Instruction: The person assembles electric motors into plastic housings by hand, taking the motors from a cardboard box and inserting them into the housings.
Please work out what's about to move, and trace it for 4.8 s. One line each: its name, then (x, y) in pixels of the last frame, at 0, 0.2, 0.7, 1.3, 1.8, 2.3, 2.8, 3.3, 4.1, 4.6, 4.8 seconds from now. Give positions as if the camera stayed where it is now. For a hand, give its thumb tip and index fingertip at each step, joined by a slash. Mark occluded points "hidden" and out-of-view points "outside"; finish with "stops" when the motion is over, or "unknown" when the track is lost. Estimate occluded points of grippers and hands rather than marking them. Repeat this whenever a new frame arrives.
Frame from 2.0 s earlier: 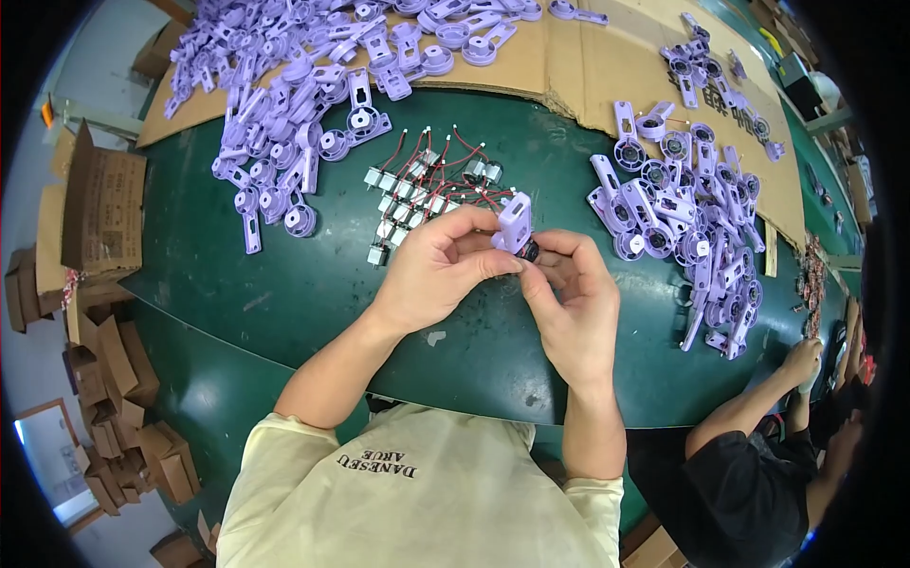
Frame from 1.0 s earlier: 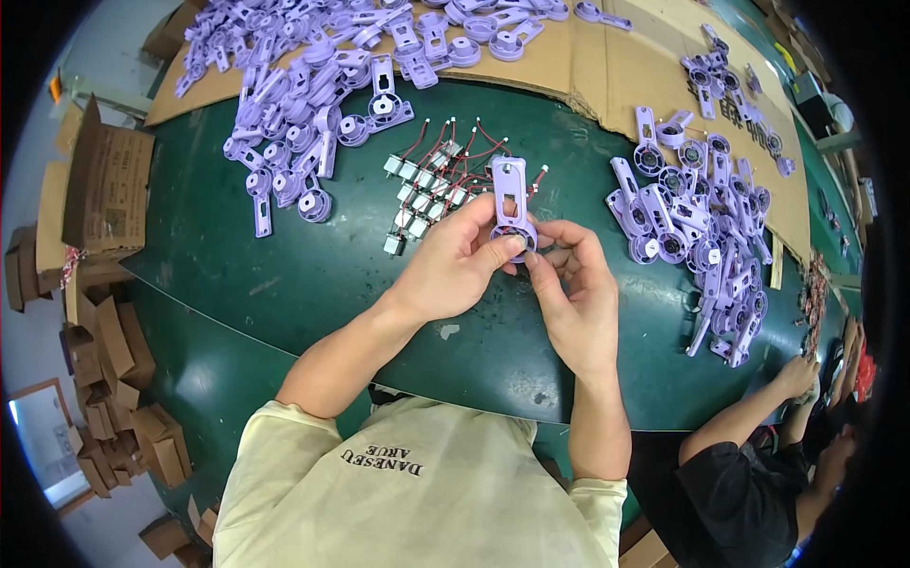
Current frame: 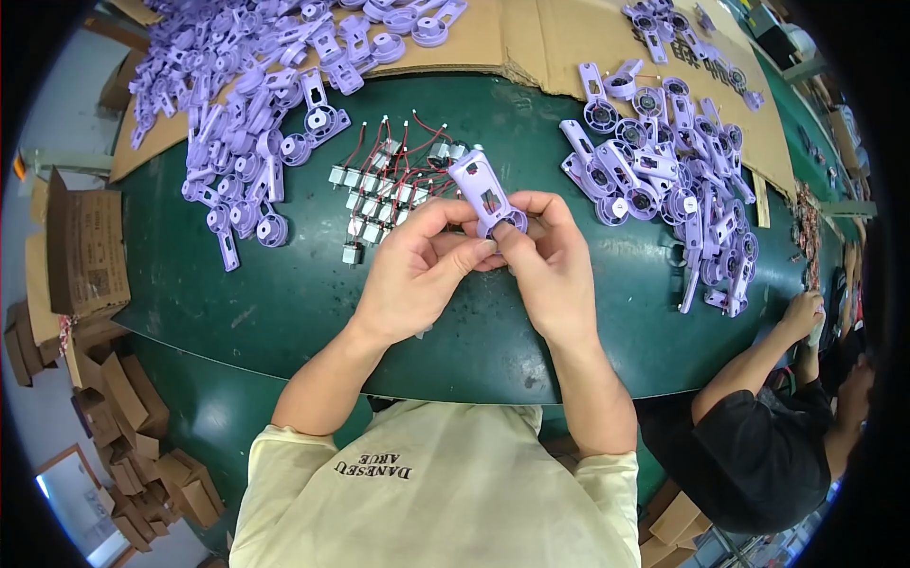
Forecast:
purple plastic housing: hidden hidden hidden hidden (321, 225) (296, 176) (447, 163) (462, 182) (464, 187) (468, 197) (454, 194)
small motor with red wires: hidden hidden hidden (424, 281) (453, 275) (481, 237) (514, 235) (519, 246) (527, 264) (531, 256) (515, 243)
purple plastic housing: hidden hidden hidden hidden (297, 199) (283, 196) (269, 192) stops
left hand: (482, 247)/(487, 215) (487, 247)/(494, 220) (487, 242)/(489, 209) (273, 251)/(265, 217) (343, 244)/(325, 209) (314, 199)/(285, 164) (431, 195)/(451, 171) (450, 215)/(458, 190) (464, 222)/(463, 186) (484, 255)/(477, 204) (468, 233)/(456, 198)
right hand: (497, 225)/(503, 204) (504, 224)/(507, 208) (500, 231)/(507, 194) (537, 199)/(535, 183) (452, 285)/(450, 260) (491, 226)/(520, 173) (514, 209)/(499, 203) (496, 223)/(504, 235) (495, 227)/(503, 228) (490, 231)/(499, 227) (496, 239)/(501, 225)

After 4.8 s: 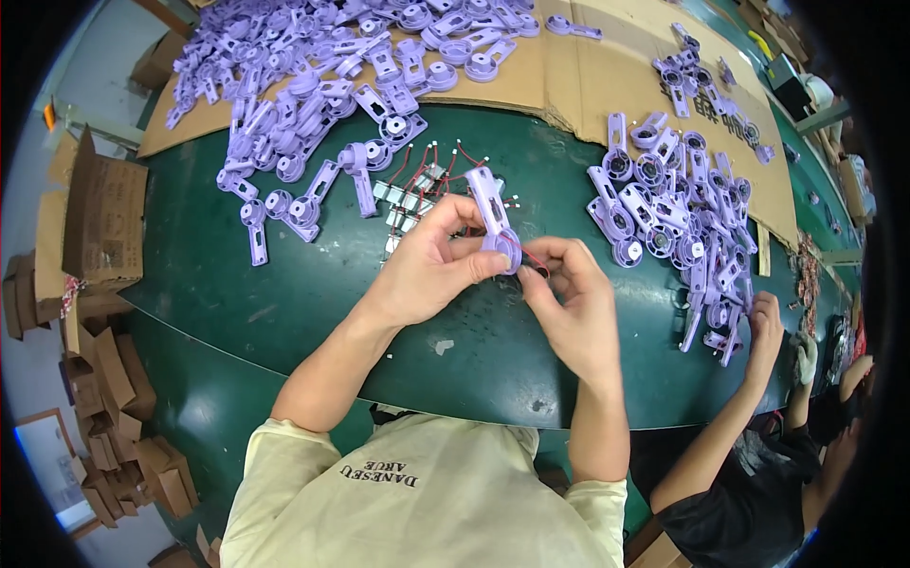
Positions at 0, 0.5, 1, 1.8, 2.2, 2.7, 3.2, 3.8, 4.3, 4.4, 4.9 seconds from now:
purple plastic housing: (492, 222) (481, 204) (511, 225) (498, 229) (474, 233) (485, 218) (484, 227) (525, 235) (517, 224) stops
small motor with red wires: (540, 273) (543, 271) (526, 258) (515, 258) (492, 262) (502, 254) (501, 259) (516, 257) (529, 256) stops
left hand: (502, 259)/(493, 226) (492, 246)/(481, 207) (509, 282)/(510, 228) (507, 270)/(520, 227) (505, 277)/(508, 230) (505, 261)/(515, 226) (504, 259)/(515, 231) (504, 268)/(519, 237) (510, 271)/(521, 236) (505, 269)/(515, 236) (501, 272)/(510, 240)
right hand: (524, 267)/(530, 255) (531, 282)/(538, 254) (522, 273)/(529, 247) (528, 271)/(527, 256) (525, 269)/(524, 241) (516, 267)/(526, 243) (517, 272)/(524, 254) (531, 258)/(544, 235) (525, 257)/(536, 235) stops

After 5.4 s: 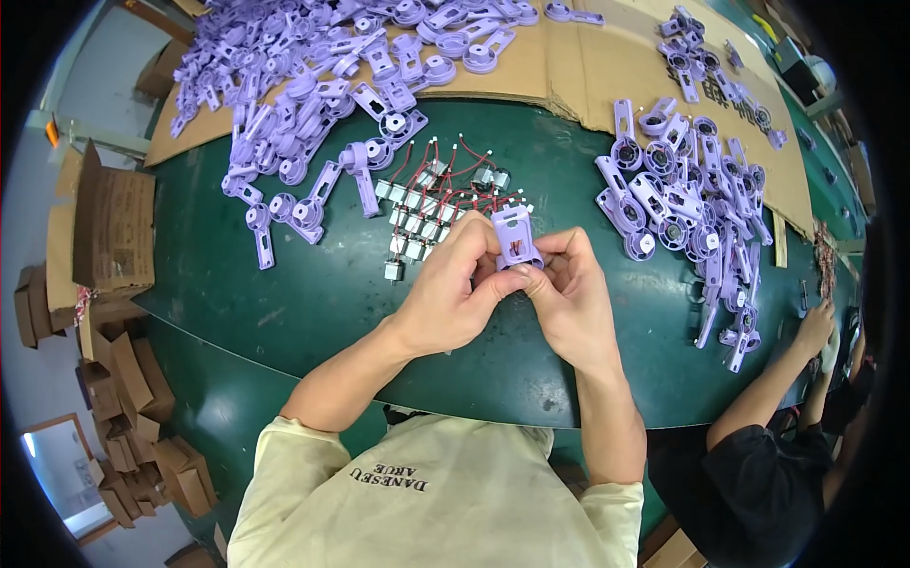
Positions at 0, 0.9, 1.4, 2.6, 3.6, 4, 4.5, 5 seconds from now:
purple plastic housing: (360, 176) (354, 177) (434, 173) (499, 214) (496, 224) (461, 193) (495, 213) (507, 215)
small motor with red wires: hidden (519, 262) (560, 246) (558, 285) (558, 281) (531, 266) (524, 258) (519, 253)
left hand: (522, 276)/(499, 263) (343, 181)/(334, 158) (415, 173)/(453, 168) (489, 237)/(498, 211) (499, 249)/(505, 220) (462, 216)/(463, 177) (487, 250)/(490, 199) (506, 266)/(520, 225)
right hand: (518, 266)/(531, 246) (517, 278)/(529, 251) (553, 249)/(558, 232) (523, 254)/(533, 249) (522, 257)/(531, 245) (518, 276)/(528, 246) (518, 275)/(529, 251) (530, 270)/(541, 244)

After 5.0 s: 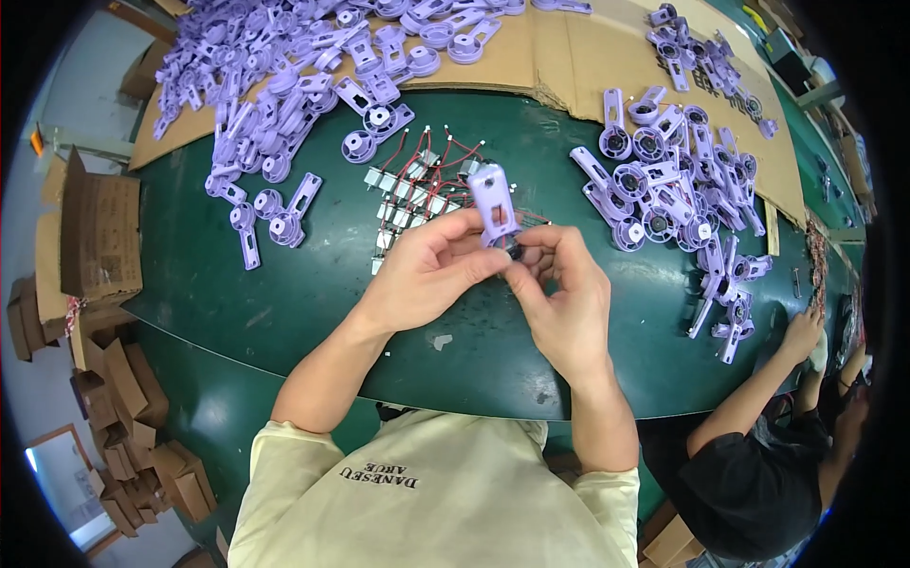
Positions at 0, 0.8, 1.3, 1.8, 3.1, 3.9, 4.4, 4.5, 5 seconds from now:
purple plastic housing: (495, 207) (504, 203) (522, 209) (506, 213) hidden hidden hidden hidden hidden
small motor with red wires: (508, 246) (514, 237) (527, 244) (508, 250) hidden hidden hidden hidden hidden
purple plastic housing: (365, 105) (365, 105) (365, 105) (365, 105) (427, 152) (487, 195) (501, 213) (490, 205) (470, 189)
small motor with red wires: hidden hidden hidden hidden hidden hidden (556, 262) (544, 252) (515, 265)
left hand: (495, 260)/(508, 217) (492, 249)/(505, 216) (508, 265)/(512, 228) (510, 263)/(495, 237) (384, 172)/(406, 140) (475, 217)/(485, 188) (497, 240)/(499, 207) (485, 227)/(485, 198) (475, 214)/(473, 187)
right hand: (520, 262)/(530, 236) (530, 241)/(527, 216) (530, 239)/(530, 223) (507, 253)/(518, 228) (528, 237)/(530, 228) (516, 251)/(525, 253) (521, 243)/(529, 234) (523, 244)/(532, 232) (500, 273)/(515, 242)

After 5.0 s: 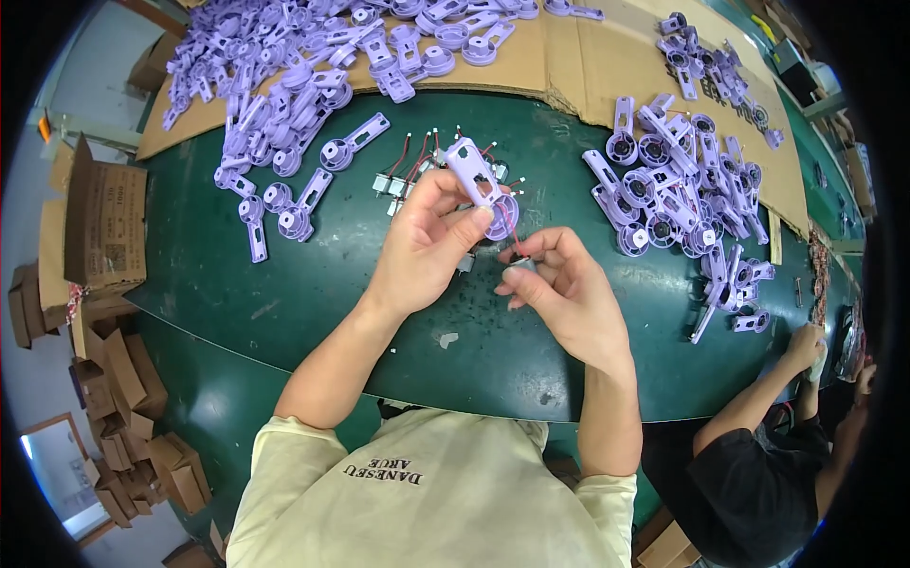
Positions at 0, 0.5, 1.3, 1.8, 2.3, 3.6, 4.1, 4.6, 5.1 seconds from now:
purple plastic housing: (482, 189) (522, 217) (493, 210) (495, 211) (531, 216) hidden hidden hidden hidden
small motor with red wires: (523, 266) (533, 246) (508, 244) (509, 245) (539, 247) hidden hidden hidden hidden
purple plastic housing: (351, 143) (351, 143) (351, 143) (351, 143) (351, 143) (346, 124) (417, 149) (487, 184) (505, 199)
small motor with red wires: hidden hidden hidden hidden hidden (463, 260) (520, 245) (542, 258) (566, 273)
left hand: (486, 213)/(484, 187) (513, 249)/(510, 202) (510, 258)/(520, 213) (509, 244)/(517, 215) (513, 262)/(522, 234) (354, 148)/(333, 124) (420, 171)/(429, 148) (479, 209)/(493, 184) (497, 240)/(508, 198)
right hand: (508, 272)/(524, 243) (523, 266)/(532, 245) (524, 255)/(535, 228) (531, 249)/(534, 228) (533, 241)/(541, 220) (532, 225)/(531, 218) (518, 258)/(520, 230) (550, 238)/(554, 235) (533, 244)/(544, 246)

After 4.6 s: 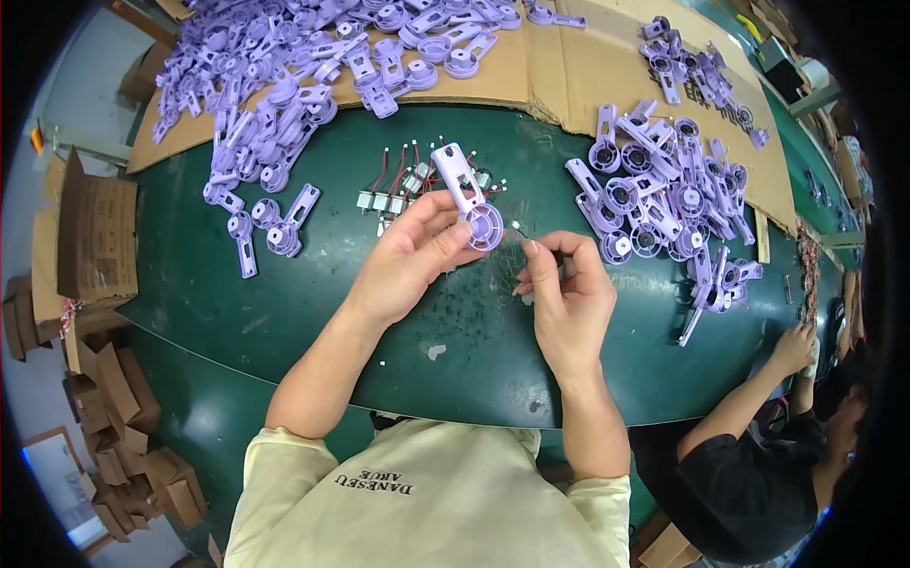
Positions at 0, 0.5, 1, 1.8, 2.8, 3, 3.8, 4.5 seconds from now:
purple plastic housing: (469, 197) (487, 213) (495, 220) (496, 222) (470, 206) (474, 212) (479, 217) (496, 230)
small motor with red wires: (525, 268) (549, 283) (543, 285) (545, 286) (525, 258) (524, 255) (531, 262) (518, 264)
left hand: (462, 223)/(476, 197) (480, 253)/(491, 211) (487, 262)/(493, 214) (487, 252)/(496, 221) (467, 228)/(468, 196) (474, 237)/(472, 202) (476, 244)/(475, 200) (493, 275)/(501, 236)
right hand: (533, 249)/(537, 245) (517, 255)/(528, 257) (510, 259)/(517, 249) (513, 254)/(522, 250) (517, 270)/(524, 243) (523, 264)/(526, 237) (514, 281)/(522, 252) (509, 281)/(521, 253)

